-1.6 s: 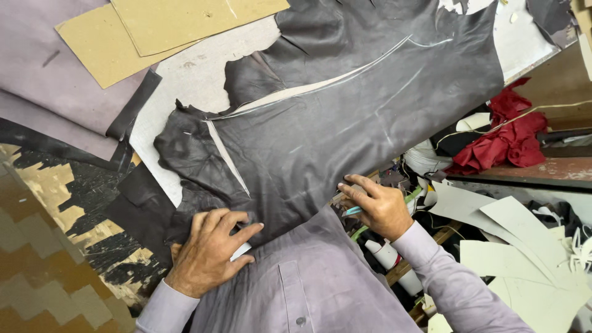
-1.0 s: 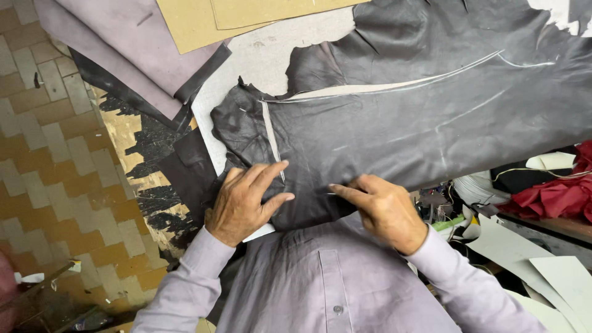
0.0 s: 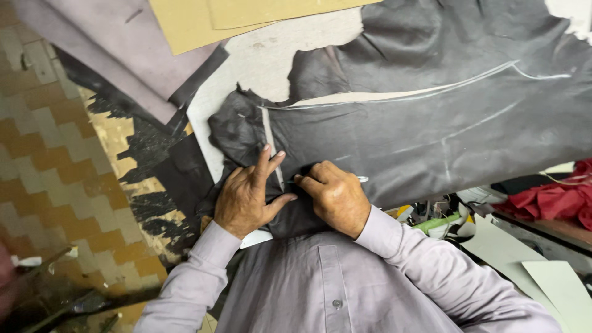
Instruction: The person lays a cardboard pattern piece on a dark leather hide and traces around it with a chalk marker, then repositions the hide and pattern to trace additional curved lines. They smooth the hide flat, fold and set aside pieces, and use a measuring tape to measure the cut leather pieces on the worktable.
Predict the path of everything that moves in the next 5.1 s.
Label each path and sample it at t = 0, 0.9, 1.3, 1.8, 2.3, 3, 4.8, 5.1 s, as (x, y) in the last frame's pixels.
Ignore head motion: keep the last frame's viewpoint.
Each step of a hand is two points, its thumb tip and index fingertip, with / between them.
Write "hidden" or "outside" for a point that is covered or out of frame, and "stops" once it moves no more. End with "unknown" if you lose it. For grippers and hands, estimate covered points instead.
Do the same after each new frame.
blue craft knife: (356, 179) (376, 180) (404, 178) (446, 174) (483, 166) (532, 142) (591, 44) outside
left hand: (292, 199)/(264, 146) (290, 201)/(261, 146) (288, 202)/(258, 149) (282, 205)/(250, 149) (271, 208)/(236, 154) (247, 218)/(215, 169) unknown
right hand: (310, 188)/(295, 178) (330, 190)/(314, 178) (363, 189)/(343, 175) (402, 187)/(380, 171) (433, 179)/(417, 166) (479, 166)/(461, 154) (558, 101)/(534, 96) (566, 85)/(535, 81)

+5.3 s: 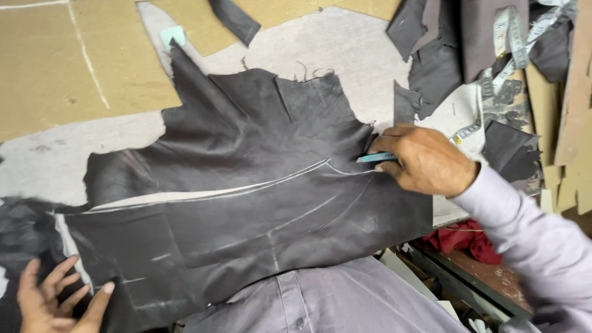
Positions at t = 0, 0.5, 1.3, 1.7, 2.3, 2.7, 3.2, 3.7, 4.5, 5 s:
blue craft knife: (377, 157) (378, 189) (381, 149) (391, 158) (383, 150) (382, 152) (383, 150) (423, 181) (303, 211) (283, 264)
long curved dark leather panel: (222, 227) (227, 225) (233, 211) (239, 205) (238, 207) (240, 207) (244, 203) (247, 207) (226, 207) (123, 189)
left hand: (107, 284)/(34, 265) (110, 266)/(78, 241) (123, 250)/(82, 209) (96, 181)/(95, 173) (74, 183)/(82, 186) (67, 177)/(77, 181) (72, 179)/(72, 180) (112, 203)/(53, 188) (169, 234)/(153, 203) (95, 229)/(67, 173)
right hand: (384, 171)/(374, 155) (360, 188)/(360, 177) (365, 150)/(370, 145) (384, 160)/(382, 152) (374, 155)/(375, 151) (374, 156)/(373, 152) (372, 147)/(365, 141) (391, 178)/(390, 170) (280, 213)/(298, 192) (255, 250)/(261, 230)

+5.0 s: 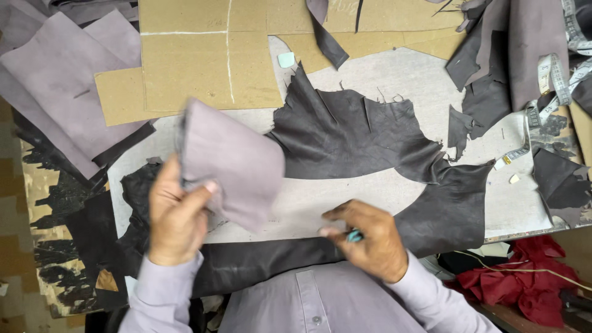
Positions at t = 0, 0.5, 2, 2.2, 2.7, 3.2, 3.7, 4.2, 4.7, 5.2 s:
large dark leather hide: (328, 148) (323, 150) (341, 196) (337, 196) (332, 200) (331, 197) (344, 189) stops
blue craft knife: (354, 237) (485, 208) (504, 267) (502, 263) (499, 262) (485, 203) (500, 208) stops
long curved dark leather panel: (231, 162) (185, 87) (185, 87) (185, 87) (185, 87) (185, 87) (194, 88) (308, 212) (359, 207) (355, 204)
left hand: (212, 186)/(199, 142) (220, 272)/(205, 248) (266, 243)/(242, 216) (263, 241)/(246, 222) (257, 241)/(244, 225) (266, 238)/(259, 224) (197, 108)/(180, 95) (286, 237)/(289, 204) (249, 216)/(238, 205) (249, 207)/(240, 202)
right hand: (321, 233)/(328, 216) (456, 201)/(484, 205) (461, 233)/(493, 230) (451, 232)/(477, 229) (461, 237)/(470, 245) (461, 193)/(476, 192) (409, 189)/(418, 181) (347, 264)/(343, 244) (440, 208)/(439, 191) (441, 199)/(450, 186)

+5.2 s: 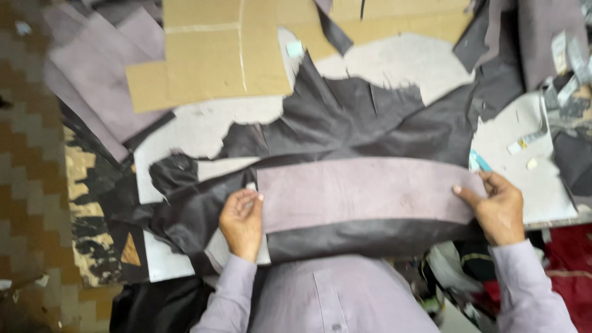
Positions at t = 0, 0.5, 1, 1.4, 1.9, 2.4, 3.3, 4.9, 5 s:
large dark leather hide: (333, 148) (333, 148) (333, 148) (333, 148) (333, 148) (338, 167) (350, 140) hidden (538, 1)
blue craft knife: (481, 162) (481, 162) (481, 162) (481, 162) (508, 157) (511, 169) stops
long curved dark leather panel: (365, 192) (326, 192) (300, 207) (232, 123) (207, 97) stops
left hand: (262, 196)/(254, 191) (270, 203)/(253, 188) (295, 226)/(295, 202) (211, 143)/(198, 118) (193, 167)/(145, 141) (192, 222)/(192, 212) (203, 170)/(200, 154) (286, 200)/(272, 183) (286, 201)/(272, 183)
right hand: (457, 191)/(466, 178) (395, 212)/(394, 182) (313, 241)/(312, 221) (447, 165)/(455, 153) (495, 167)/(503, 162) (451, 194)/(458, 193) (409, 149)/(455, 112) unknown

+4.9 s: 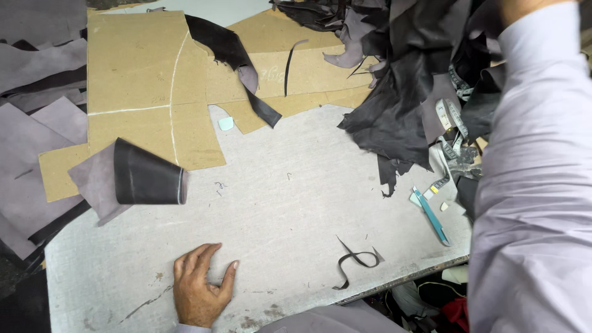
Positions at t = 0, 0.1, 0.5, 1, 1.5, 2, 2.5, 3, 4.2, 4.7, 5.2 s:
large dark leather hide: hidden (407, 94) (416, 77) (328, 148) stops
long curved dark leather panel: (134, 178) (134, 178) (134, 178) (136, 177) (190, 216) (284, 261) (286, 219) (285, 233) (277, 238) stops
wide mauve leather panel: (23, 166) (23, 166) (23, 166) (23, 166) (23, 166) (23, 166) (23, 166) (23, 166) outside (167, 244) (213, 168)
left hand: (234, 266)/(218, 249) (235, 266)/(218, 248) (241, 263)/(225, 246) (169, 197)/(119, 193) (206, 231)/(212, 216) outside/(251, 280) (193, 254)/(177, 236) (168, 252)/(154, 246) outside (128, 281)/(134, 248) (131, 215)/(157, 193)

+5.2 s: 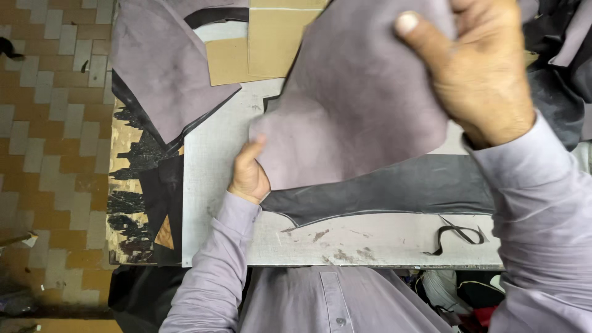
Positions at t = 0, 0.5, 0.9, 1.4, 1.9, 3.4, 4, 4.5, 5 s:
long curved dark leather panel: (388, 190) (388, 190) (388, 190) (388, 190) (388, 190) (388, 190) (387, 195) (388, 212) (388, 212)
wide mauve leather panel: (356, 102) (357, 116) (347, 113) (358, 50) (316, 110) (250, 146) (247, 149) (253, 149) (251, 151)
left hand: (252, 130)/(269, 117) (276, 126)/(262, 112) (267, 110)/(261, 104) (230, 79)/(231, 74) (225, 134)/(231, 124) (181, 187)/(167, 180) (178, 191)/(172, 204) (175, 185)/(159, 176) (177, 192)/(164, 183)
right hand: (400, 31)/(396, 14) (426, 109)/(428, 98) (419, 89)/(420, 85) (472, 44)/(480, 43) (417, 109)/(406, 101) (336, 143)/(341, 132) (394, 198)/(392, 196) (334, 110)/(340, 82) (327, 90)/(332, 79)

